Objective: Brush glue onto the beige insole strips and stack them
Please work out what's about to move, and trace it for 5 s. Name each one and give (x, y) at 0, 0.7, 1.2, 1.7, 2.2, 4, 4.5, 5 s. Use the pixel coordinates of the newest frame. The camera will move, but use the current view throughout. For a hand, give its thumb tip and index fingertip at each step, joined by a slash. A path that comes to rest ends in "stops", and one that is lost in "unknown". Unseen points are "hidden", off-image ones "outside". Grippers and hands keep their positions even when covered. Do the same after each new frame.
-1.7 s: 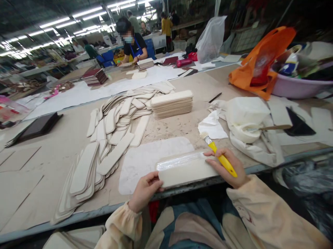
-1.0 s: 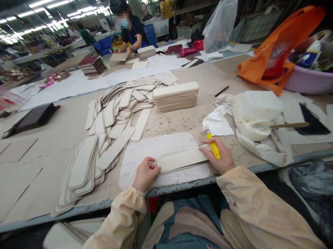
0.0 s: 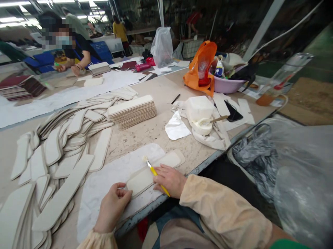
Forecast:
yellow-handled glue brush: (157, 176) (179, 154) (179, 153) (178, 155) (183, 158) hidden hidden hidden
cream padding strip: (152, 173) (152, 173) (151, 173) (148, 170) (148, 172) (124, 231) hidden outside
beige insole strip: (153, 176) (153, 176) (152, 175) (148, 171) (148, 174) (122, 242) hidden outside
left hand: (133, 189)/(126, 187) (132, 189)/(126, 185) (131, 187)/(122, 182) (122, 175)/(119, 171) (115, 174)/(112, 164) outside/(84, 228) unknown
right hand: (154, 189)/(155, 183) (174, 162)/(175, 156) (175, 161)/(175, 155) (173, 165)/(176, 159) (175, 166)/(181, 161) unknown

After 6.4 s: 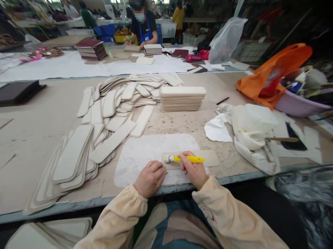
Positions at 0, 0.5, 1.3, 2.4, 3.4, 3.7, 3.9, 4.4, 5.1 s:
yellow-handled glue brush: (183, 159) (212, 156) (186, 163) (199, 170) (193, 177) (200, 169) (236, 168) (226, 170) (243, 175)
left hand: (166, 173)/(169, 172) (166, 172)/(168, 170) (166, 172)/(168, 171) (166, 172)/(168, 172) (166, 172)/(169, 171) (165, 172)/(169, 171) (165, 173)/(169, 172) (165, 173)/(168, 173) (113, 146)/(107, 146)
right hand: (181, 155)/(180, 160) (208, 151)/(207, 157) (183, 158)/(182, 164) (197, 169)/(197, 171) (190, 174)/(187, 174) (198, 165)/(194, 168) (230, 163)/(226, 167) (218, 172)/(218, 164) (239, 172)/(233, 168)

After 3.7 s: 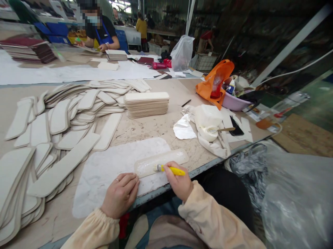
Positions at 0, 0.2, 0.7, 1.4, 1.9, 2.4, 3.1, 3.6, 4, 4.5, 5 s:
yellow-handled glue brush: (170, 169) (198, 161) (192, 165) (203, 165) (207, 165) (201, 168) (199, 152) (191, 149) (190, 150) (188, 150) (188, 148)
cream padding strip: (65, 165) (65, 165) (65, 165) (65, 165) (75, 163) (174, 196) (168, 164) (164, 159) stops
left hand: (138, 182)/(142, 180) (138, 183)/(142, 180) (137, 183)/(141, 182) (68, 169)/(60, 170) (52, 169)/(49, 171) (150, 203)/(151, 206) (144, 173)/(138, 169) (141, 166)/(135, 162) stops
right hand: (167, 166)/(165, 170) (193, 158)/(192, 161) (186, 168)/(186, 161) (200, 164)/(197, 161) (203, 164)/(199, 159) (194, 176)/(198, 171) (189, 152)/(195, 153) (183, 149)/(187, 149) (182, 150)/(185, 151) stops

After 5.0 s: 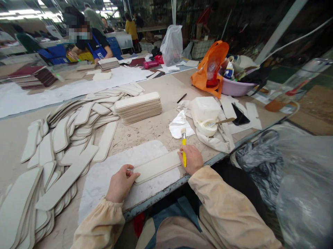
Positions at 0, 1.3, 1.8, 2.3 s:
yellow-handled glue brush: (184, 148) (183, 157) (191, 164) (192, 159)
beige insole strip: (158, 168) (156, 174) (153, 175) (149, 169)
cream padding strip: (157, 165) (155, 169) (151, 168) (150, 164)
left hand: (138, 173)/(133, 170) (135, 175)/(130, 170) (112, 158)/(113, 156) unknown
right hand: (180, 153)/(180, 152) (176, 166)/(180, 160) (183, 171)/(189, 166) (182, 163)/(188, 161)

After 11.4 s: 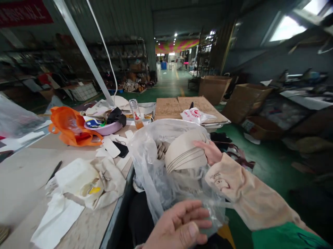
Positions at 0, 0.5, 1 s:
bundle of beige insole strips: (186, 151) (203, 190) outside
left hand: (193, 226)/(199, 206) (168, 177)/(173, 169) outside

